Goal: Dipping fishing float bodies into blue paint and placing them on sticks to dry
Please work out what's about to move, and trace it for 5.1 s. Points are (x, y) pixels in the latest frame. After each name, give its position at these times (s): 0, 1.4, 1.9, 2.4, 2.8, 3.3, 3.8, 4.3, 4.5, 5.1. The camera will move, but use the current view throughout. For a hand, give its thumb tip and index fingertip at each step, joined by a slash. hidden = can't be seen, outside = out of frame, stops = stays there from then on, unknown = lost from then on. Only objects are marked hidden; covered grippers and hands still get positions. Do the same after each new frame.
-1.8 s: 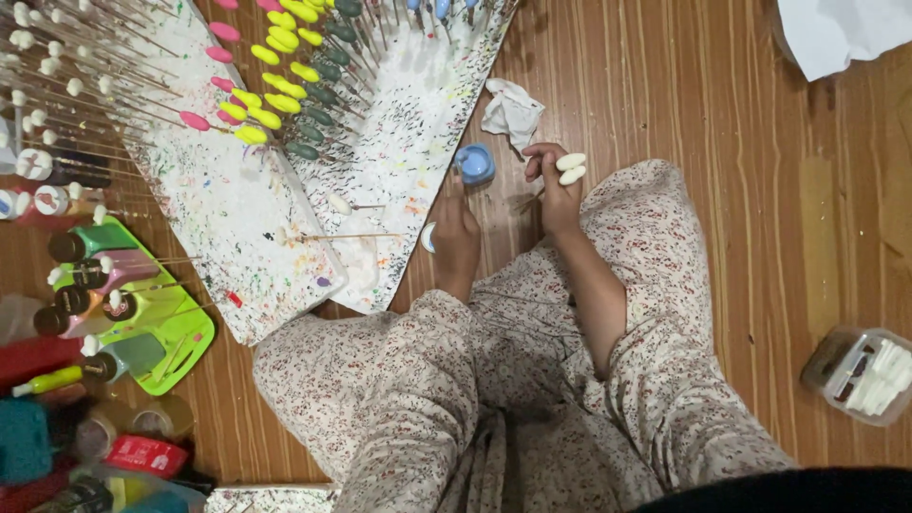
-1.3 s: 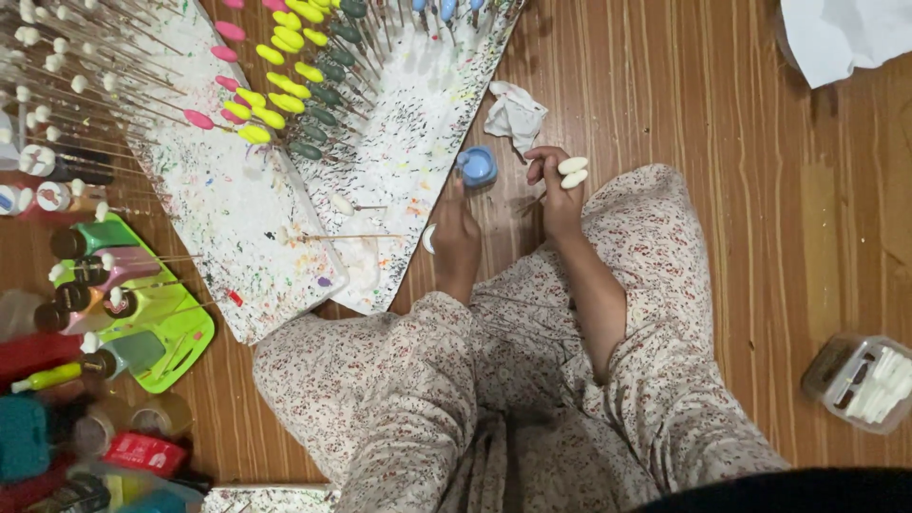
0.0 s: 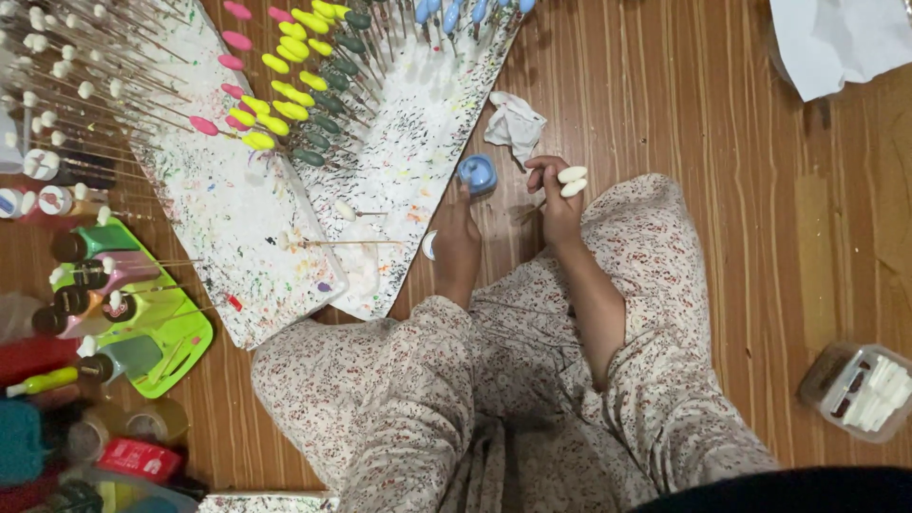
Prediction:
fishing float body on a stick: (473, 174) (477, 173) (474, 171) (474, 175) (472, 175) (474, 173) (480, 174) (490, 179) (486, 180) (499, 180)
left hand: (465, 212)/(467, 192) (472, 213)/(471, 184) (467, 212)/(462, 194) (470, 210)/(469, 196) (465, 214)/(465, 195) (468, 212)/(464, 192) (458, 213)/(460, 193) (454, 240)/(453, 221) (454, 239)/(451, 224) (459, 235)/(459, 221)

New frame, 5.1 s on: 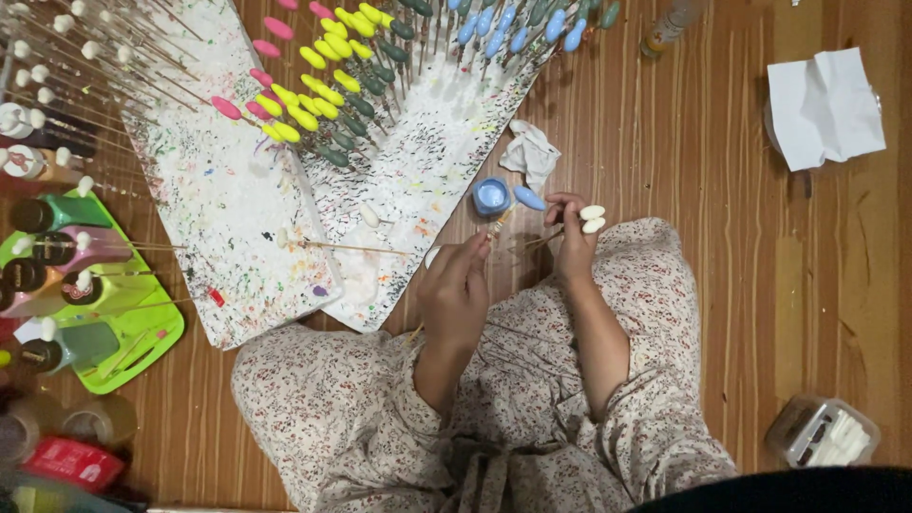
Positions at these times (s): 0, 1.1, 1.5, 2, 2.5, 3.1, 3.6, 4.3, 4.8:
fishing float body on a stick: (529, 198) (524, 271) (517, 273) (506, 138) (506, 103) (506, 91) (504, 87) (492, 62) (510, 76)
fishing float body on a stick: (591, 212) (594, 213) (592, 214) (609, 200) (621, 180) (625, 183) (625, 185) (562, 175) (570, 176)
fishing float body on a stick: (593, 225) (595, 225) (594, 227) (609, 214) (615, 196) (619, 199) (620, 202) (564, 191) (570, 191)
left hand: (482, 247)/(484, 233) (504, 250)/(509, 249) (505, 252)/(507, 251) (491, 144)/(497, 141) (503, 107)/(511, 93) (500, 98)/(509, 84) (495, 102)/(500, 84) (500, 93)/(499, 78) (495, 102)/(491, 86)
right hand: (572, 201)/(549, 198) (574, 201)/(551, 198) (575, 203)/(551, 199) (591, 186)/(566, 182) (604, 159)/(575, 146) (611, 163)/(578, 149) (608, 164)/(577, 150) (543, 163)/(525, 172) (546, 167)/(530, 175)

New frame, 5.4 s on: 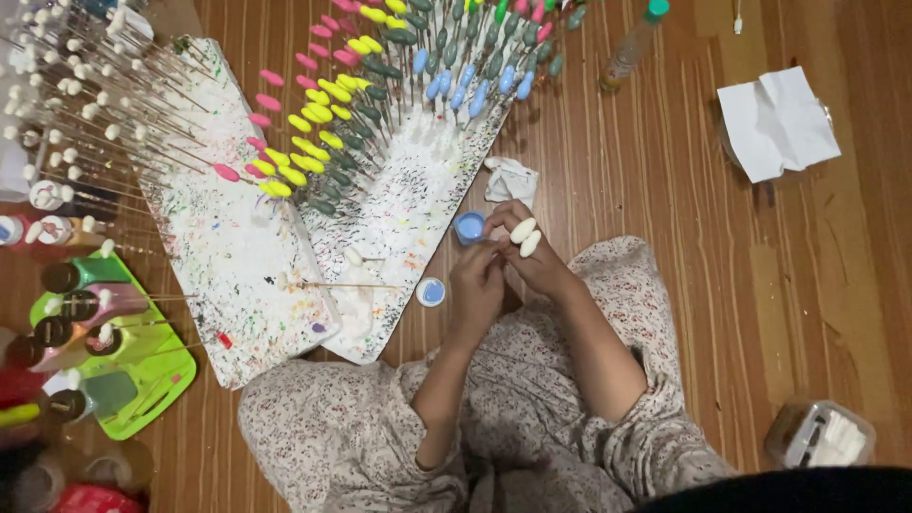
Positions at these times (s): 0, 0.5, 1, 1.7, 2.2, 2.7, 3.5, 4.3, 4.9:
fishing float body on a stick: (523, 229) (472, 211) (473, 207) (470, 224) stops
fishing float body on a stick: (530, 244) (543, 221) (511, 205) (512, 193) (510, 194) (513, 193) stops
left hand: (499, 260)/(510, 245) (453, 251)/(453, 241) (454, 238)/(453, 237) (452, 234)/(450, 236) (459, 225)/(463, 231) (453, 227)/(456, 233) (460, 259)/(464, 249) (466, 264)/(466, 249) (468, 265)/(467, 248)
right hand: (497, 237)/(482, 233) (520, 230)/(518, 238) (509, 218)/(510, 220) (514, 210)/(507, 204) (511, 211)/(504, 207) (514, 212)/(507, 208) stops

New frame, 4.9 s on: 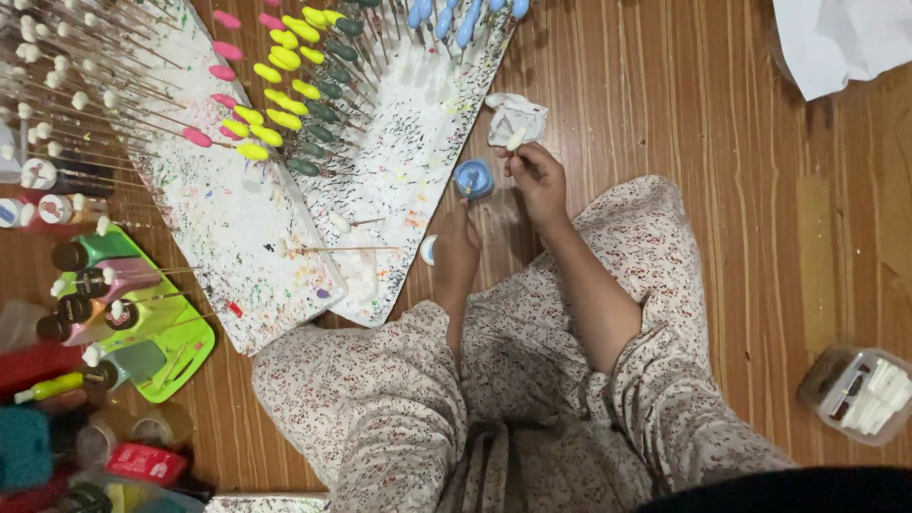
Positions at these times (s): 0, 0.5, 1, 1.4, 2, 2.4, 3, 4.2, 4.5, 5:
fishing float body on a stick: (516, 140) (517, 141) (516, 144) (514, 147) (510, 161) (503, 163) (503, 161) (512, 165) stops
left hand: (466, 219)/(464, 201) (470, 220)/(466, 201) (465, 220)/(465, 200) (463, 217)/(464, 205) (462, 214)/(464, 204) (459, 223)/(459, 201) (464, 222)/(466, 206) (466, 229)/(467, 232) (460, 224)/(465, 228) (463, 226)/(467, 223)
right hand: (512, 156)/(508, 159) (511, 157)/(505, 156) (513, 159)/(508, 160) (509, 161)/(505, 161) (500, 164)/(499, 159) (494, 169)/(496, 163) (497, 169)/(500, 159) (498, 178)/(506, 171) stops

